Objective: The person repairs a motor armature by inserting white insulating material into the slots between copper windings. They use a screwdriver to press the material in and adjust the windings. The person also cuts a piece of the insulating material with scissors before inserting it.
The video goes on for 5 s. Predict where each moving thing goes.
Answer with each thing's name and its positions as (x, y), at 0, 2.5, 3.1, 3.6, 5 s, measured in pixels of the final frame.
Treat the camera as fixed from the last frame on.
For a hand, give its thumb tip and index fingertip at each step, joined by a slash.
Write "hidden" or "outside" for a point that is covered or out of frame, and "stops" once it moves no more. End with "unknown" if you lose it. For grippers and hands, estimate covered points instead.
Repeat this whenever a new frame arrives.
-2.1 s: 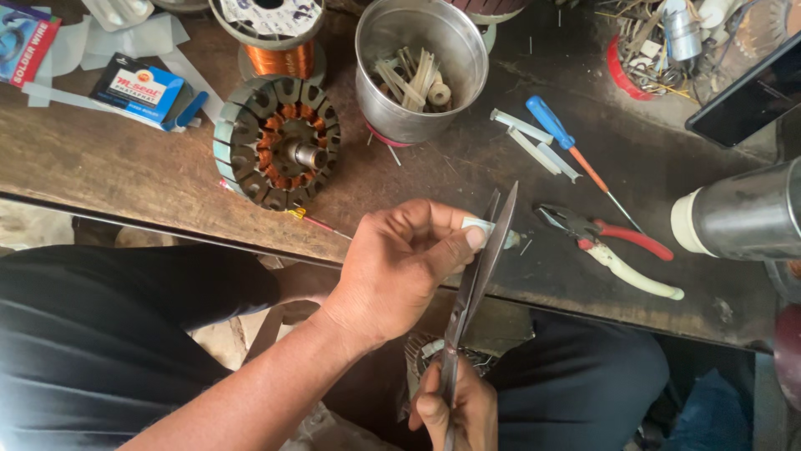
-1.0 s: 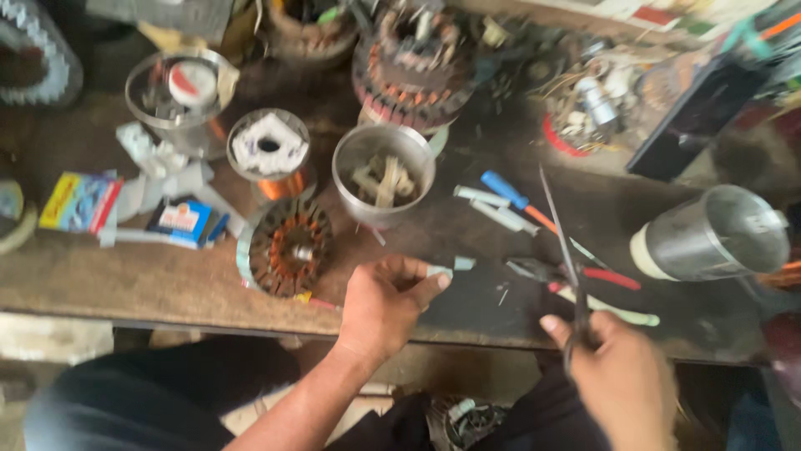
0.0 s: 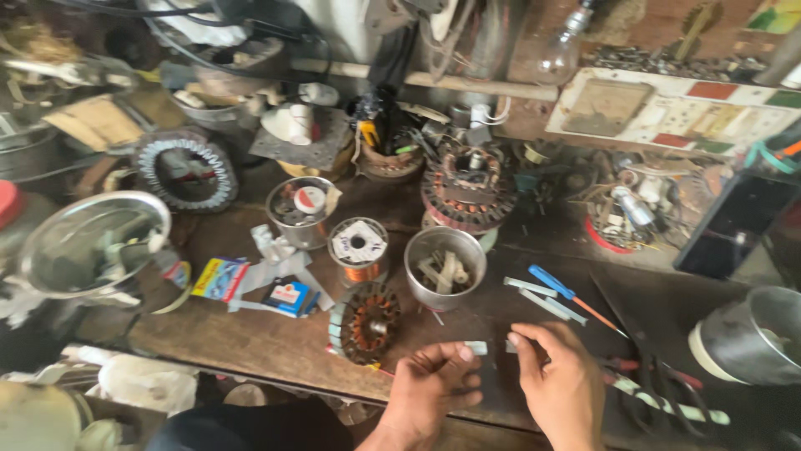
round motor armature with copper windings and shaft: (367, 323) (367, 323) (367, 323) (540, 320) (585, 372)
small white insulation piece: (476, 347) hidden outside hidden (628, 335)
yellow tester screwdriver with red cap: (373, 366) (373, 366) (373, 366) (600, 370) hidden
left hand: (466, 353)/(473, 357) outside/(514, 438) (607, 328)/(580, 322) (611, 313)/(587, 310) (606, 391)/(610, 358)
right hand: (518, 339)/(521, 329) outside (699, 430)/(705, 404) (698, 382)/(697, 367) (651, 387)/(630, 327)

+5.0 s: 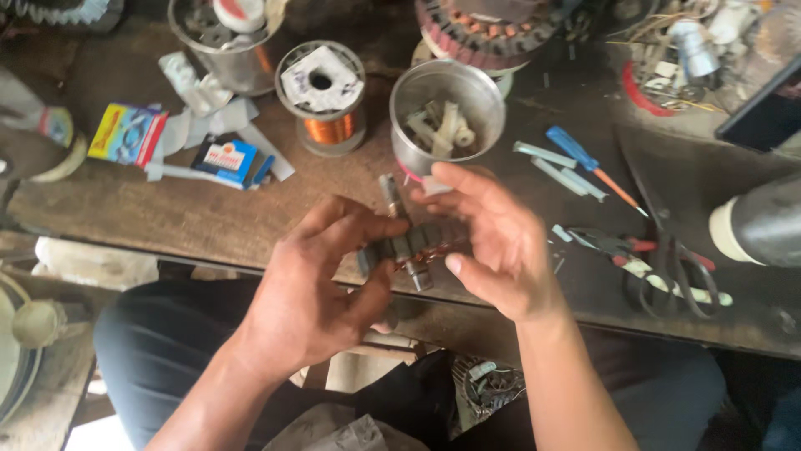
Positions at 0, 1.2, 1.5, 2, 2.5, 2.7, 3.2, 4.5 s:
round motor armature with copper windings and shaft: (411, 244) (368, 206) (376, 205) (394, 228) (393, 244) (383, 244) (383, 225) (369, 215)
small white insulation piece: (434, 185) (387, 161) (467, 220) (479, 264) (440, 265) (430, 261) (424, 245) (383, 233)
left hand: (381, 274)/(395, 224) (352, 224)/(312, 131) (364, 228)/(332, 140) (384, 254)/(359, 164) (384, 272)/(353, 182) (379, 272)/(348, 177) (378, 253)/(349, 161) (362, 244)/(337, 152)
right hand: (453, 264)/(441, 173) (388, 227)/(394, 148) (468, 228)/(474, 206) (473, 274)/(484, 258) (448, 251)/(453, 256) (437, 246)/(440, 253) (431, 231)/(433, 233) (397, 226)/(387, 216)

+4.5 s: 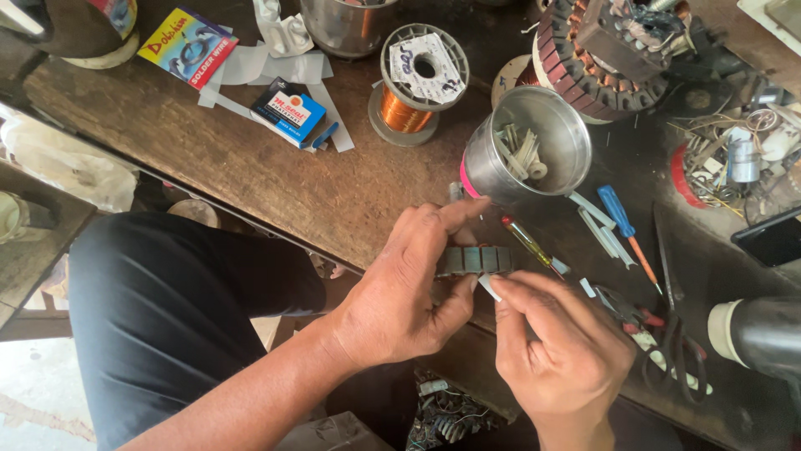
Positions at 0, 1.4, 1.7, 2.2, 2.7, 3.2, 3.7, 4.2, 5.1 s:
round motor armature with copper windings and shaft: (473, 261) (445, 229) (444, 226) (442, 222) (432, 209) (438, 216) (450, 215) (459, 220) (456, 213)
small white insulation piece: (489, 286) (461, 250) (462, 249) (460, 242) (459, 233) (462, 236) (473, 235) (482, 239) (477, 232)
left hand: (461, 288)/(480, 197) (438, 258)/(449, 196) (438, 255)/(446, 194) (437, 249)/(444, 194) (430, 235)/(430, 183) (436, 244)/(439, 194) (450, 244)/(454, 188) (456, 249)/(462, 193) (452, 243)/(459, 190)
right hand: (503, 282)/(503, 272) (477, 252)/(472, 243) (477, 249)/(473, 237) (473, 245)/(469, 235) (468, 224)/(469, 217) (474, 236)/(474, 228) (484, 225)/(484, 225) (492, 236)/(494, 236) (488, 230)/(486, 226)

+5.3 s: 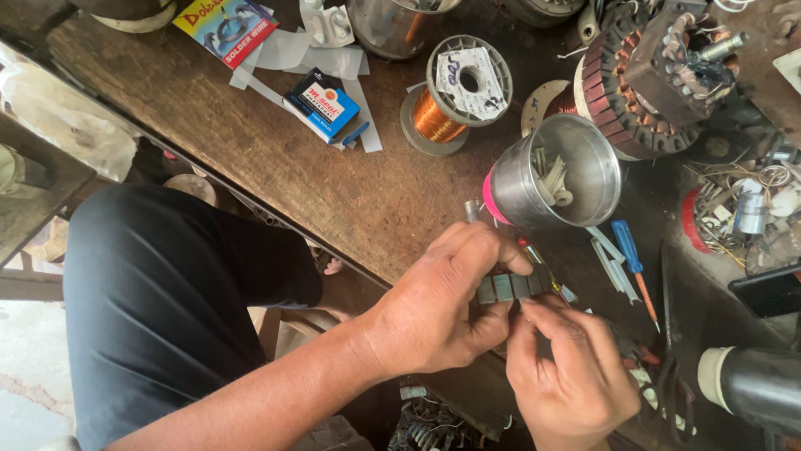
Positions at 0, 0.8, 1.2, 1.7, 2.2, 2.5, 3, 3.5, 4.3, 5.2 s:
round motor armature with copper windings and shaft: (507, 287) (502, 286) (495, 296) (497, 297) (500, 270) (494, 271) (489, 273) stops
small white insulation piece: (522, 302) (516, 305) (512, 307) (517, 308) (535, 292) (526, 297) (526, 296) (516, 300) (513, 296) (499, 293)
left hand: (499, 316)/(517, 266) (498, 311)/(518, 265) (488, 318)/(506, 273) (492, 320)/(507, 274) (495, 295)/(511, 253) (488, 296)/(505, 259) (481, 296)/(500, 259) (476, 299)/(497, 264) (487, 300)/(497, 261) (484, 298)/(490, 263)
right hand: (534, 298)/(535, 297) (526, 307)/(522, 300) (520, 311)/(520, 305) (528, 305)/(530, 309) (540, 294)/(556, 294) (527, 291)/(541, 297) (525, 287)/(539, 293) (524, 292)/(533, 293) (515, 300)/(519, 293) (507, 300)/(510, 289)

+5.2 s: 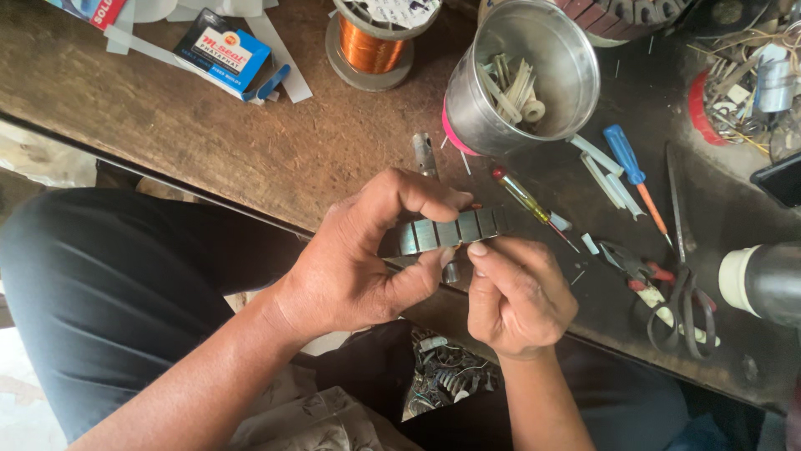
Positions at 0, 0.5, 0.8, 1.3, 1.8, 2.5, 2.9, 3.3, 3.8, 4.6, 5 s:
round motor armature with copper windings and shaft: (442, 232) (463, 277) (487, 282) (495, 277) (475, 273) (465, 275) (467, 261) (461, 253) (439, 247) (394, 208) (382, 200)
small white insulation piece: (471, 247) (491, 288) (512, 295) (549, 294) (525, 291) (518, 293) (508, 280) (495, 273) (465, 265) (414, 226) (409, 218)
left hand: (445, 259)/(443, 214) (483, 309)/(463, 260) (502, 305)/(487, 264) (510, 298)/(490, 259) (493, 290)/(474, 258) (484, 294)/(461, 258) (481, 282)/(462, 244) (473, 273)/(457, 235) (438, 275)/(433, 230) (398, 231)/(389, 184) (390, 226)/(382, 180)
right hand: (484, 254)/(482, 241) (512, 292)/(505, 284) (534, 306)/(527, 295) (557, 289)/(571, 292) (536, 283)/(551, 292) (533, 279)/(541, 292) (527, 269)/(533, 286) (522, 270)/(524, 270) (490, 271)/(482, 262) (439, 216)/(427, 215) (429, 209)/(418, 213)

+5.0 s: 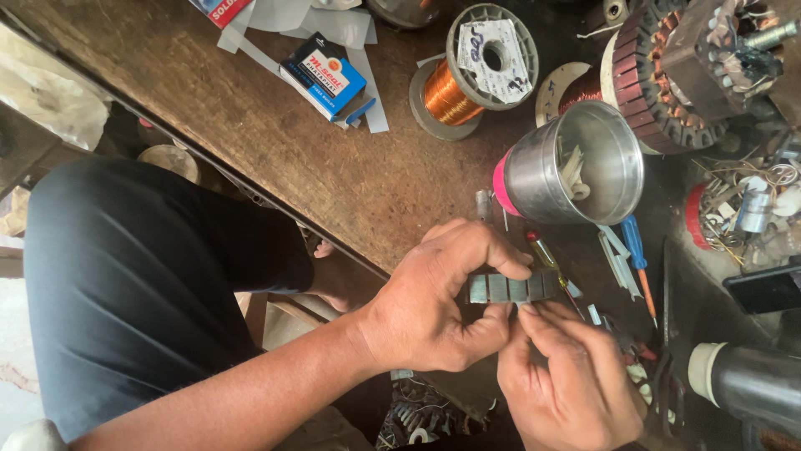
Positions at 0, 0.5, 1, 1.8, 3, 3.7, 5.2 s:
round motor armature with copper windings and shaft: (504, 287) (517, 295) (525, 296) (540, 312) (531, 292) (523, 287) (548, 320)
small white insulation piece: (518, 304) (532, 312) (538, 311) (559, 324) (545, 308) (551, 312) (564, 340)
left hand: (502, 308)/(514, 274) (513, 318)/(529, 281) (520, 317)/(537, 282) (535, 331)/(558, 300) (524, 311)/(545, 279) (514, 313)/(533, 274) (532, 344)/(559, 310)
right hand: (534, 299)/(532, 305) (546, 308)/(535, 312) (549, 308)/(547, 304) (567, 326)/(572, 322) (553, 306)/(553, 298) (563, 305)/(571, 310) (576, 335)/(586, 328)

